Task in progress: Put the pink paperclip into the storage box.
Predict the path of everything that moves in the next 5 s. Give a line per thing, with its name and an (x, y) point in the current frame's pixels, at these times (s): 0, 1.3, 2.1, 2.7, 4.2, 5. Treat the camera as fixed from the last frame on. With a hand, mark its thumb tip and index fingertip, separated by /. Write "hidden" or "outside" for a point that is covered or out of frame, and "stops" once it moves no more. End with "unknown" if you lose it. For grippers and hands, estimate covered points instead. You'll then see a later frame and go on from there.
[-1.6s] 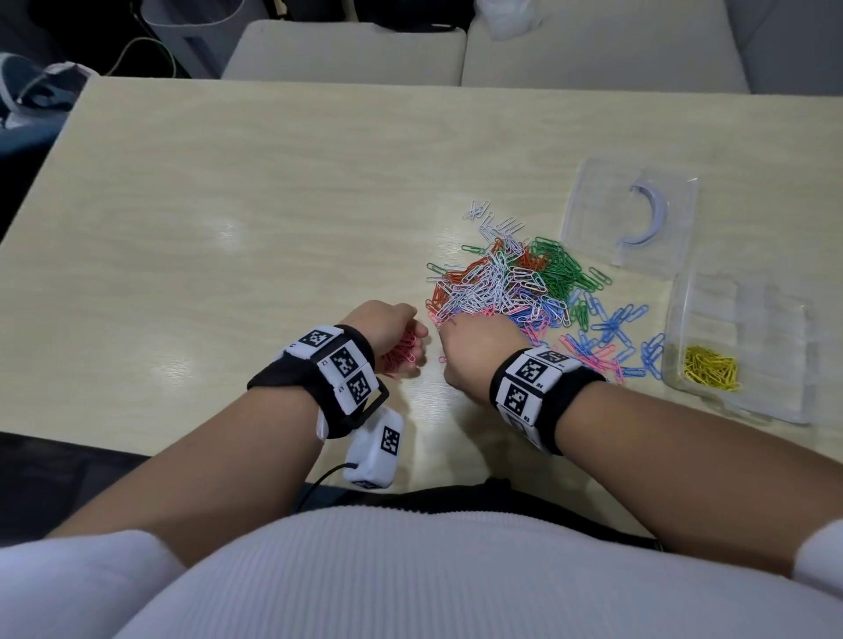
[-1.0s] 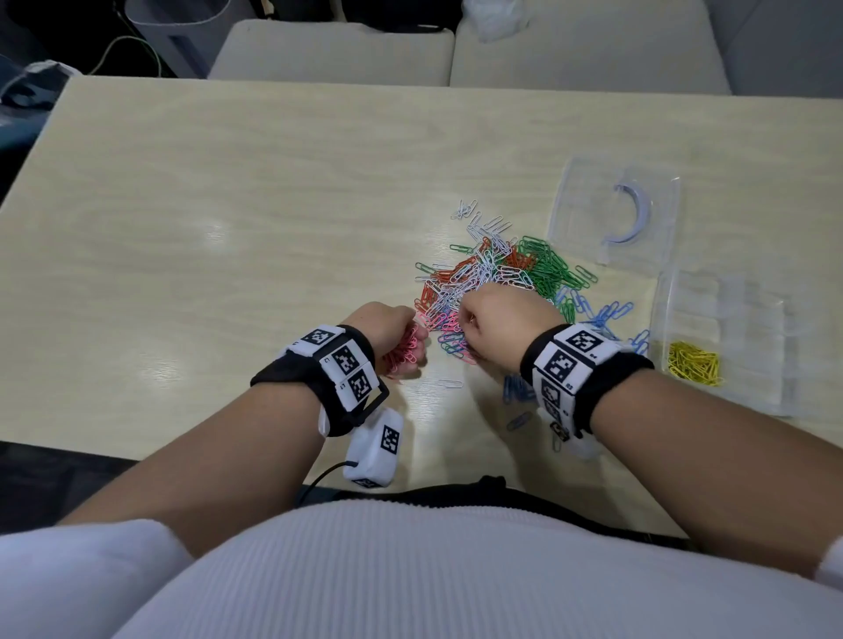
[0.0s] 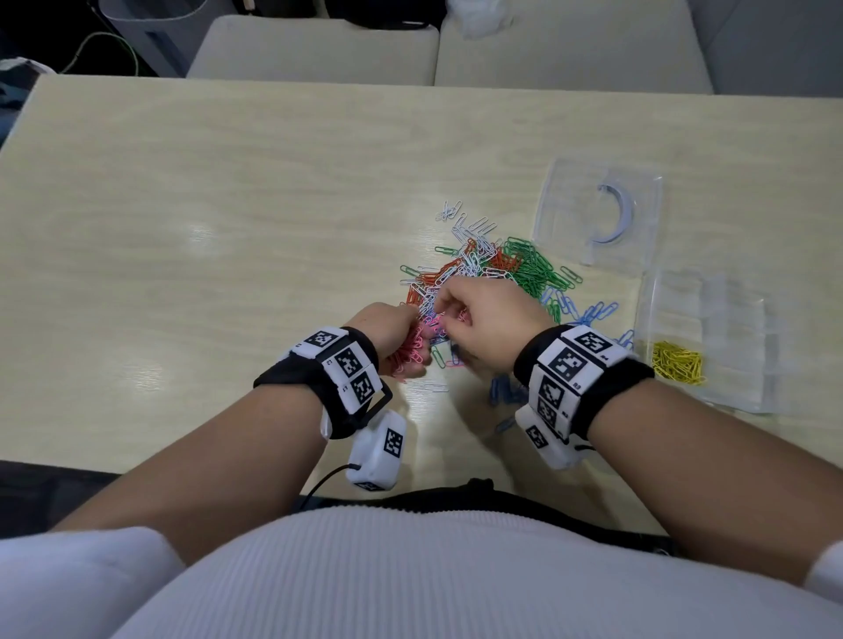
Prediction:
bunch of pink paperclips: (414, 345) (422, 341) (430, 344) (422, 347) (374, 317) (373, 327)
left hand: (414, 314)/(426, 337) (429, 317)/(434, 333) (442, 320)/(455, 328) (439, 312)/(441, 331) (388, 280)/(383, 294) (383, 280)/(378, 296)
right hand: (448, 314)/(436, 313) (482, 290)/(477, 298) (483, 313)/(482, 317) (464, 344)/(463, 332) (370, 372)/(398, 348) (431, 358)/(426, 355)

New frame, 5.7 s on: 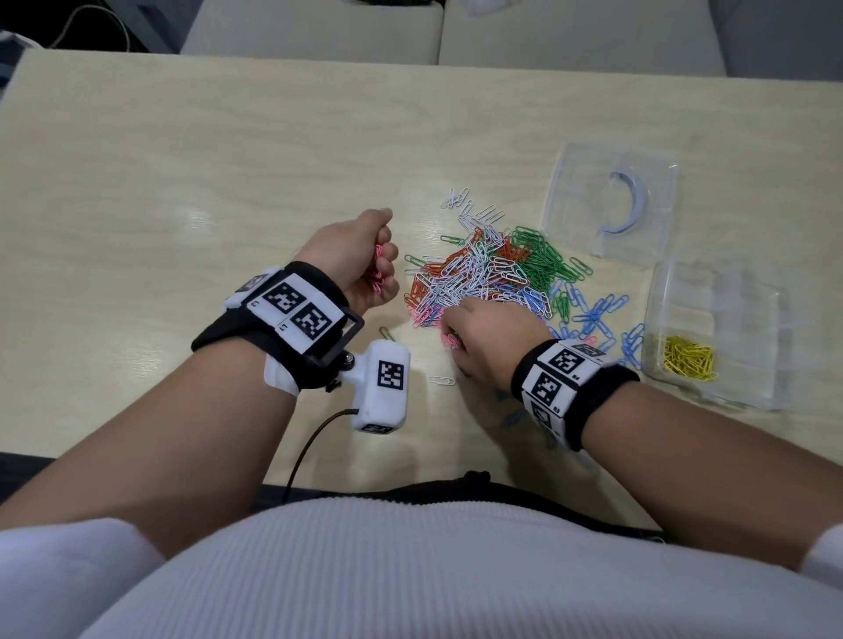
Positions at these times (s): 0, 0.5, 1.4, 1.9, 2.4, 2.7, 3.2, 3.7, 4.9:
bunch of pink paperclips: (377, 270) (394, 322) (402, 338) (392, 334) (399, 337) (392, 342) (379, 336) (389, 333) (507, 316)
left hand: (391, 214)/(383, 235) (405, 281)/(405, 300) (406, 306)/(418, 323) (394, 306)/(406, 320) (405, 316)/(414, 327) (399, 317)/(408, 331) (381, 308)/(391, 323) (393, 305)/(405, 324) (527, 283)/(531, 299)
right hand: (455, 342)/(449, 330) (455, 311)/(454, 317) (421, 328)/(421, 329) (447, 318)/(442, 315) (434, 313)/(427, 310) (432, 322)/(436, 322) (427, 344)/(418, 336) (443, 315)/(431, 302) (594, 265)/(586, 265)

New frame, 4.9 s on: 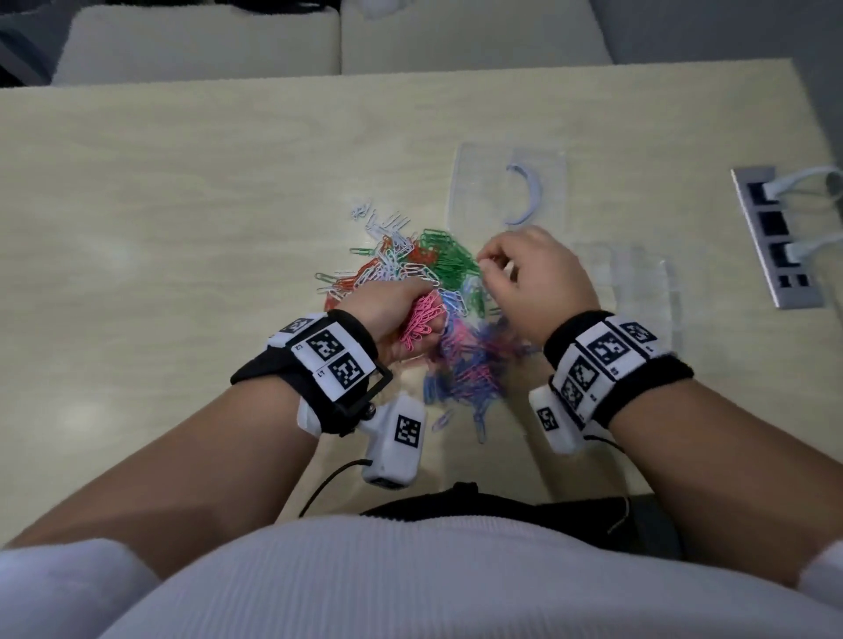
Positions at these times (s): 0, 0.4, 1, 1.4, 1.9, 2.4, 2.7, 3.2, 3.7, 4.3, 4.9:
bunch of pink paperclips: (421, 320) (551, 305) (651, 294) (635, 325) stops
bunch of pink paperclips: hidden hidden hidden hidden hidden hidden hidden (482, 340) (464, 342) (453, 348) (442, 346)
clear plastic storage box: (624, 296) (615, 305) (598, 290) (603, 287) (604, 285) (623, 286) stops
left hand: (430, 287)/(434, 302) (573, 273)/(587, 288) (673, 263)/(688, 292) (705, 276)/(715, 304) (633, 319)/(682, 271) (605, 266)/(623, 254) (482, 294)/(497, 286) (468, 338)/(479, 352) (467, 318)/(485, 336) (456, 327)/(471, 347) (445, 322)/(463, 344)
right hand: (486, 261)/(480, 261) (683, 309)/(671, 307) (674, 301)/(653, 296) (679, 299)/(655, 304) (682, 294)/(653, 294) (664, 281)/(649, 276) (554, 334)/(553, 355) (498, 336)/(493, 335) (481, 329)/(477, 325) (509, 338)/(508, 341) (499, 319)/(500, 320)

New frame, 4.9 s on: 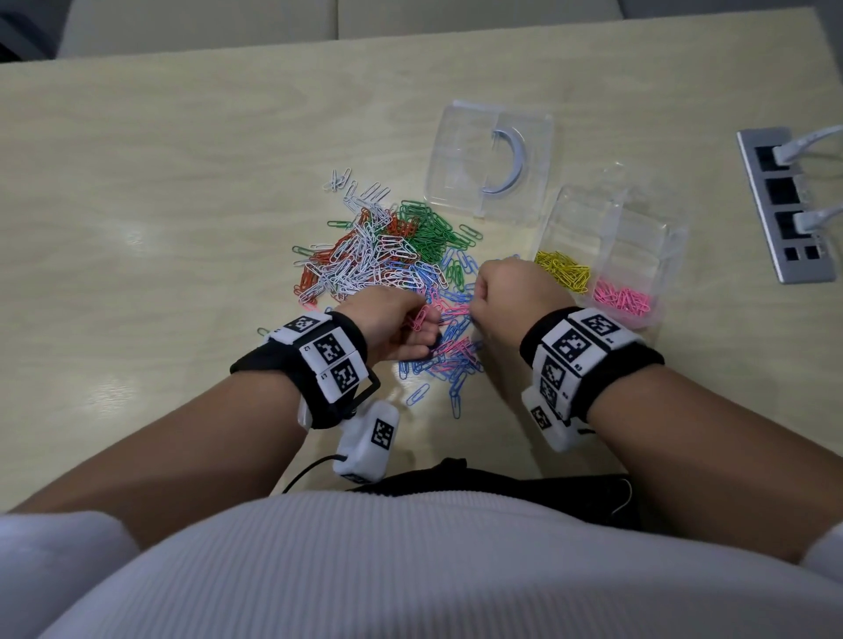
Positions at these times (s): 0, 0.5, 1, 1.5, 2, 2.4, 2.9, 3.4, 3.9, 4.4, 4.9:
bunch of pink paperclips: (419, 319) (420, 318) (419, 322) (419, 322) (422, 323) (429, 324) (431, 331) (417, 329) (427, 327) (414, 334) (396, 328)
left hand: (424, 294)/(440, 317) (420, 289)/(439, 313) (426, 296)/(441, 314) (426, 300)/(443, 317) (426, 302)/(443, 319) (436, 301)/(451, 320) (441, 312)/(453, 325) (427, 315)/(433, 321) (434, 298)/(446, 316) (427, 306)/(440, 319) (419, 294)/(424, 318)
right hand: (481, 293)/(483, 294) (462, 300)/(458, 303) (471, 300)/(469, 299) (473, 304)/(472, 302) (500, 299)/(490, 300) (480, 311)/(482, 309) (456, 328)/(460, 332) (469, 318)/(467, 323) (474, 316)/(466, 313) (480, 313)/(475, 316) (491, 324)/(494, 320)

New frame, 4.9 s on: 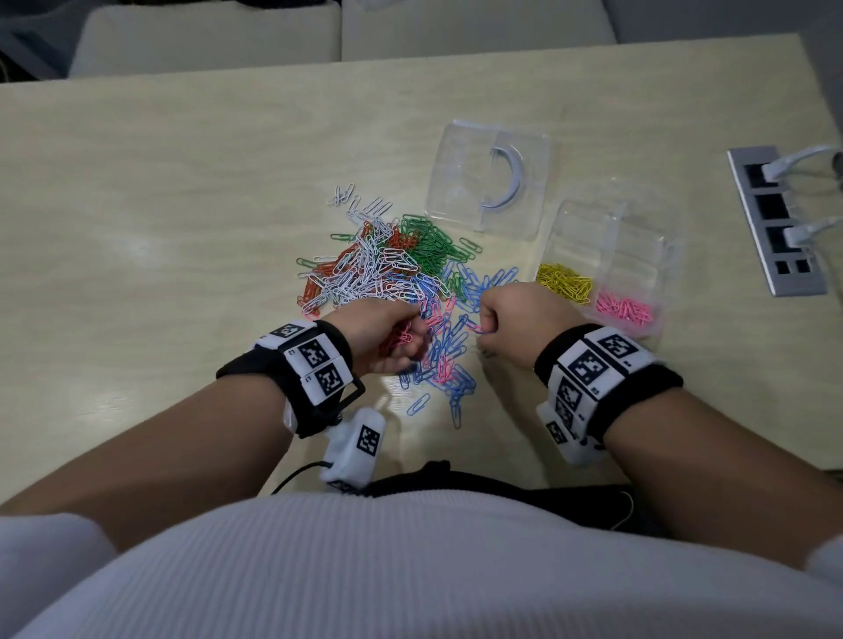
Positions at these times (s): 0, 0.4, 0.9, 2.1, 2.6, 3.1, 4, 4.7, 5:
left hand: (420, 305)/(425, 328) (415, 306)/(421, 331) (430, 306)/(440, 332) (410, 313)/(418, 334) (410, 307)/(417, 330) (410, 312)/(415, 331) (412, 299)/(424, 317) (402, 300)/(417, 322) (402, 301)/(417, 323)
right hand: (490, 335)/(494, 330) (473, 337)/(473, 337) (476, 312)/(462, 312) (455, 350)/(461, 352) (456, 321)/(452, 324) (462, 298)/(453, 293) (425, 297)/(427, 303) (442, 306)/(451, 299) (443, 307)/(445, 294)

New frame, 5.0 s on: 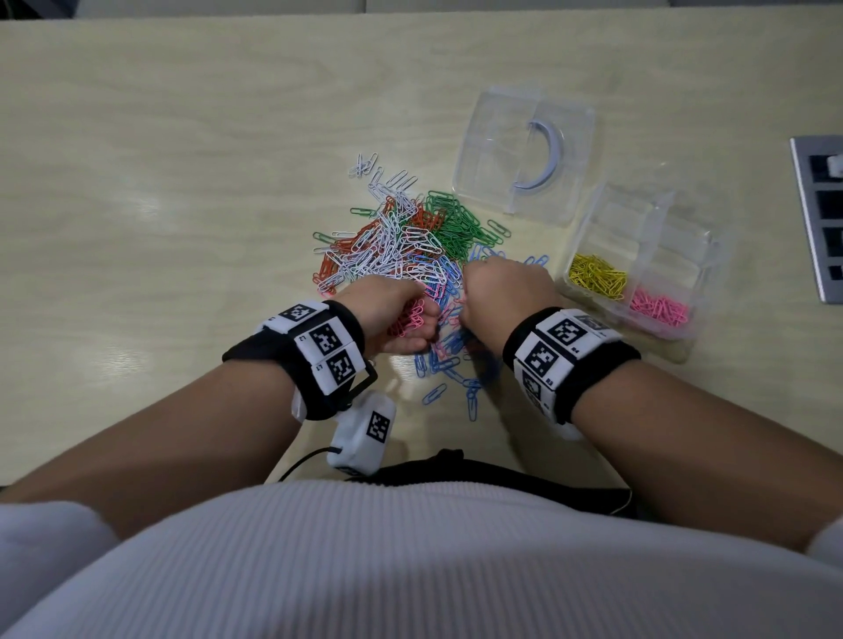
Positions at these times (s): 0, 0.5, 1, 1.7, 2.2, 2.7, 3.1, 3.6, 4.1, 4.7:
bunch of pink paperclips: (408, 318) (421, 318) (402, 323) (409, 324) (412, 325) (422, 322) (405, 325) (400, 323) (381, 322) (380, 323)
left hand: (424, 286)/(438, 310) (440, 283)/(446, 300) (414, 298)/(429, 316) (421, 294)/(435, 317) (425, 298)/(439, 319) (433, 294)/(447, 314) (418, 293)/(432, 315) (412, 298)/(423, 313) (390, 296)/(403, 311) (399, 295)/(401, 308)
right hand: (466, 294)/(468, 280) (436, 301)/(427, 298) (450, 301)/(450, 302) (482, 313)/(479, 311) (476, 293)/(473, 294) (455, 293)/(459, 294) (464, 297)/(470, 286) (414, 297)/(417, 298) (398, 296)/(403, 300) (396, 296)/(401, 295)

